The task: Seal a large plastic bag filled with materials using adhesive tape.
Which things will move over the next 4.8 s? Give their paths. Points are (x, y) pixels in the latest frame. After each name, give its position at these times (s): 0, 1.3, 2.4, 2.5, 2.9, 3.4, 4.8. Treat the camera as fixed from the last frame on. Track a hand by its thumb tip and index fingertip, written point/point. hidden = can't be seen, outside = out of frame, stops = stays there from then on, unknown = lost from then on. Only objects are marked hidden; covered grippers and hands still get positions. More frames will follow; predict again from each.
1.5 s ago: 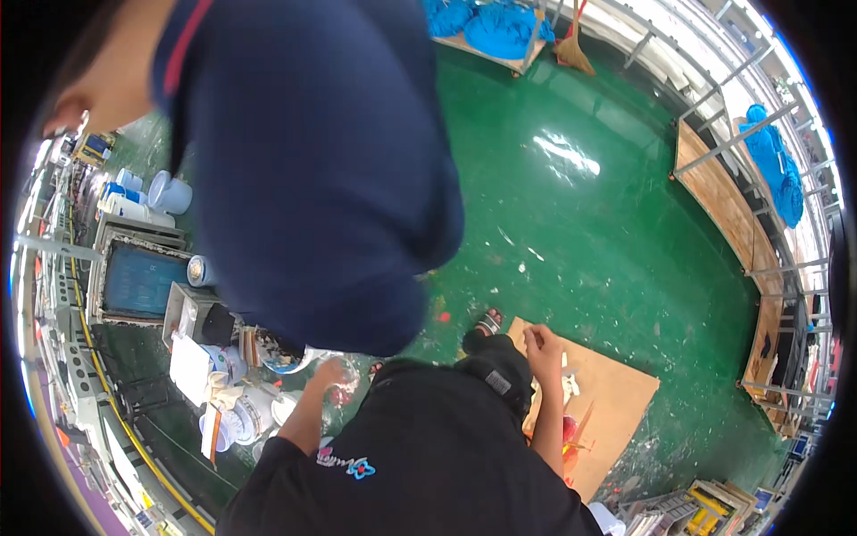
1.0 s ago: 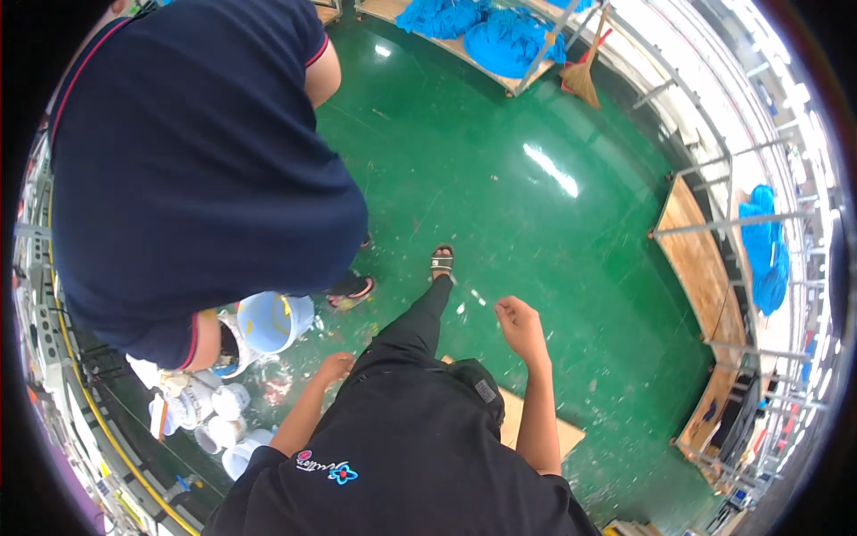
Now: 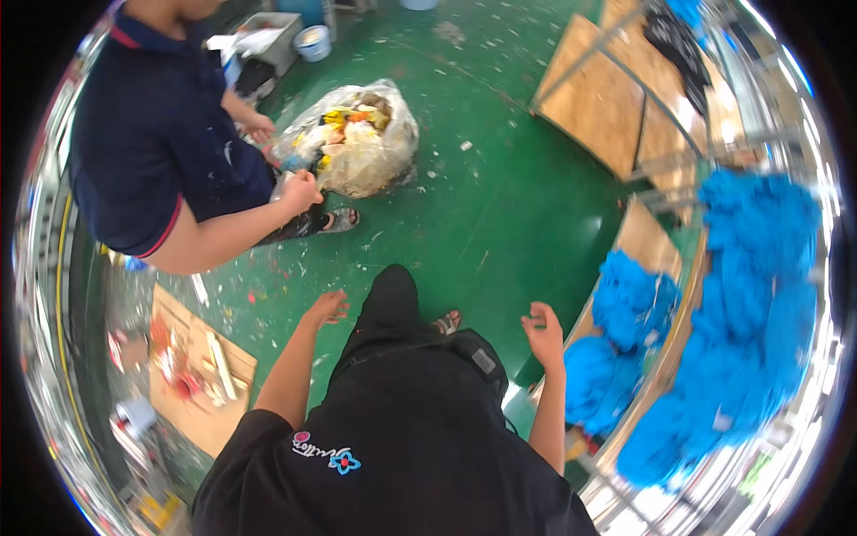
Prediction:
large clear plastic bag of scraps: (351, 139) (353, 124) (370, 123) (370, 123) (370, 115) (368, 99) (350, 108)
left hand: (341, 289)/(343, 296) (351, 134)/(359, 136) (363, 158)/(371, 156) (370, 155)/(377, 152) (364, 143)/(375, 146) (364, 135)/(378, 141) (382, 135)/(352, 153)
right hand: (524, 317)/(532, 302) (397, 97)/(383, 107) (437, 138)/(401, 102) (416, 136)/(396, 95) (410, 113)/(401, 103) (388, 92)/(378, 63) (368, 121)/(364, 120)

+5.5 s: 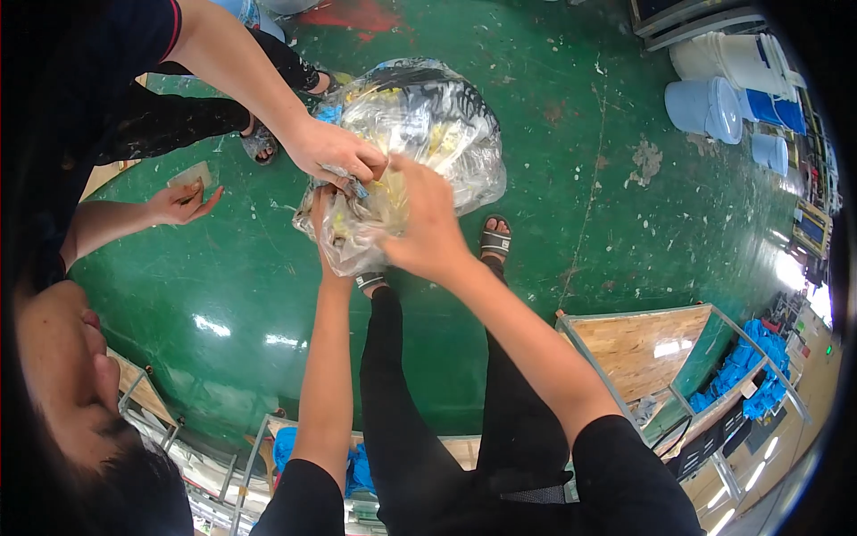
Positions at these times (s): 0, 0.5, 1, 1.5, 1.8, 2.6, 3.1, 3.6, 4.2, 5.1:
large clear plastic bag of scraps: (408, 150) (411, 154) (397, 155) (386, 150) (391, 148) (398, 151) (382, 160) (396, 160) (399, 147) (423, 168)
left hand: (374, 217)/(351, 188) (382, 208)/(334, 177) (383, 198)/(371, 189) (386, 210)/(361, 197) (368, 213)/(358, 192) (353, 210)/(348, 195) (380, 266)/(345, 240) (401, 247)/(345, 201) (423, 189)/(410, 158) (379, 199)/(376, 190)
right hand: (375, 232)/(386, 173) (371, 230)/(366, 221) (383, 255)/(372, 243) (357, 225)/(370, 151) (332, 226)/(346, 161) (333, 219)/(316, 162) (347, 229)/(319, 229) (335, 242)/(334, 220) (364, 230)/(352, 216) (372, 225)/(399, 151)

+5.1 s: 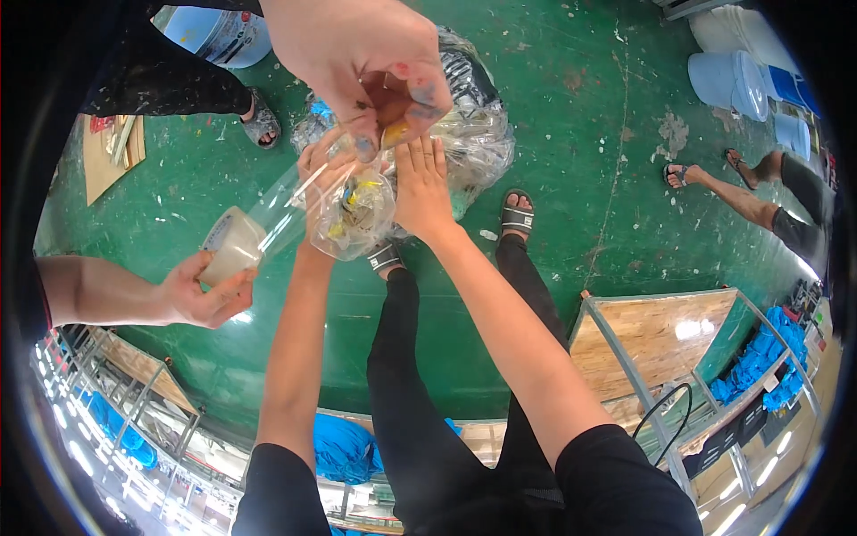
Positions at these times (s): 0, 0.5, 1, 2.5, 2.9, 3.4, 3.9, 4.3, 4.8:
large clear plastic bag of scraps: (428, 141) (408, 151) (399, 140) (393, 151) (414, 144) (411, 142) (418, 152) (416, 149) (409, 147)
left hand: (379, 179)/(375, 168) (335, 158)/(319, 144) (334, 161)/(306, 152) (328, 187)/(302, 164) (374, 186)/(361, 180) (357, 198)/(348, 215) (345, 204)/(330, 202) (347, 209)/(328, 198) (344, 202)/(323, 194)
right hand: (377, 207)/(400, 124) (365, 223)/(394, 134) (387, 295)/(369, 256) (284, 204)/(298, 195) (316, 233)/(323, 217) (521, 320)/(550, 297) (512, 332)/(542, 314) stops

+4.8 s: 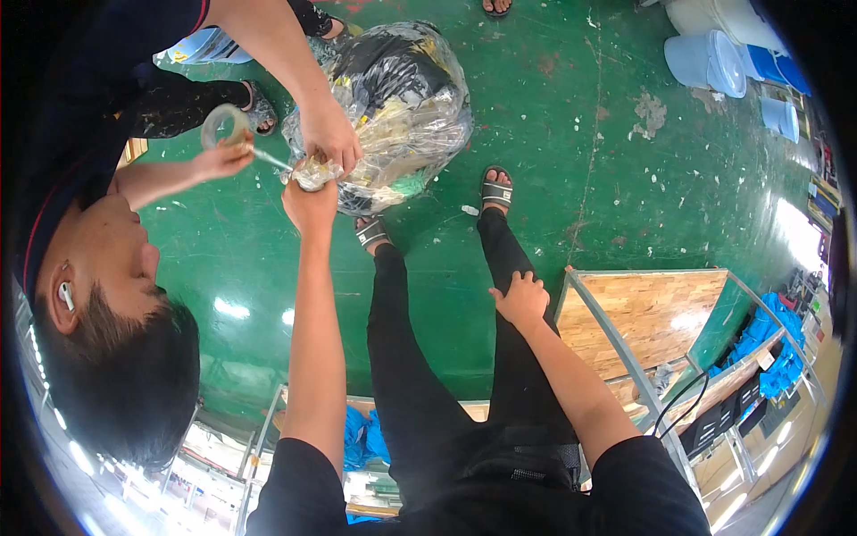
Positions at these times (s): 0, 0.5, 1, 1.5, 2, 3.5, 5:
large clear plastic bag of scraps: (386, 118) (380, 117) (382, 127) (369, 120) (370, 114) (369, 134) (389, 143)
left hand: (329, 165)/(311, 160) (341, 150)/(326, 153) (348, 166)/(329, 163) (361, 161)/(347, 162) (356, 172)/(340, 168) (350, 159)/(332, 151) (348, 170)/(330, 173)
right hand: (492, 292)/(520, 278) (490, 289)/(516, 276) (497, 278)/(522, 266) (511, 279)/(536, 256) (503, 314)/(539, 290) (517, 310)/(541, 288) (522, 313)/(545, 300)

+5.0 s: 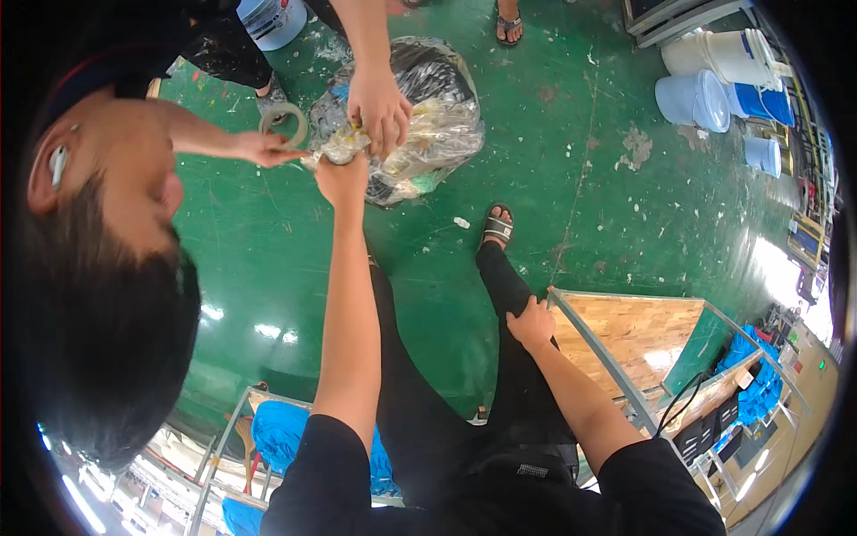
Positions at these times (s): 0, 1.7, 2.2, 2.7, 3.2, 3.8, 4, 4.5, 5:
large clear plastic bag of scraps: (402, 123) (391, 116) (391, 127) (414, 121) (421, 120) (405, 120) stops
left hand: (358, 142)/(339, 145) (364, 142)/(345, 143) (364, 143)/(348, 132) (380, 134)/(351, 135) (370, 137)/(349, 128) (349, 135)/(339, 117) (350, 132)/(341, 119) (351, 127)/(335, 122) (342, 132)/(332, 122)
right hand: (509, 316)/(532, 304) (507, 315)/(530, 305) (510, 296)/(533, 284) (523, 301)/(546, 289) (528, 306)/(549, 295) (498, 336)/(518, 329) (510, 325)/(529, 319) (526, 318)/(535, 310) (530, 317)/(535, 311)

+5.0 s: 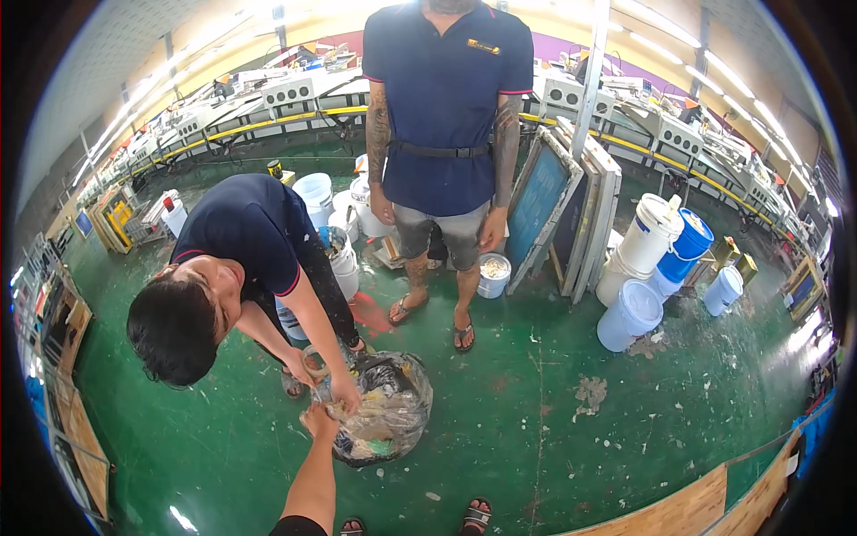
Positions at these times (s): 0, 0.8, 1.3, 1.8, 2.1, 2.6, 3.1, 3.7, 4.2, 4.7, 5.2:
left hand: (333, 413)/(328, 405) (361, 421)/(349, 411) (360, 425)/(346, 414) (358, 433)/(342, 419) (354, 430)/(340, 420) (347, 426)/(337, 418) (342, 430)/(338, 418) (334, 429)/(333, 416) (340, 415)/(334, 401) (346, 427)/(335, 421) (335, 428)/(327, 425)

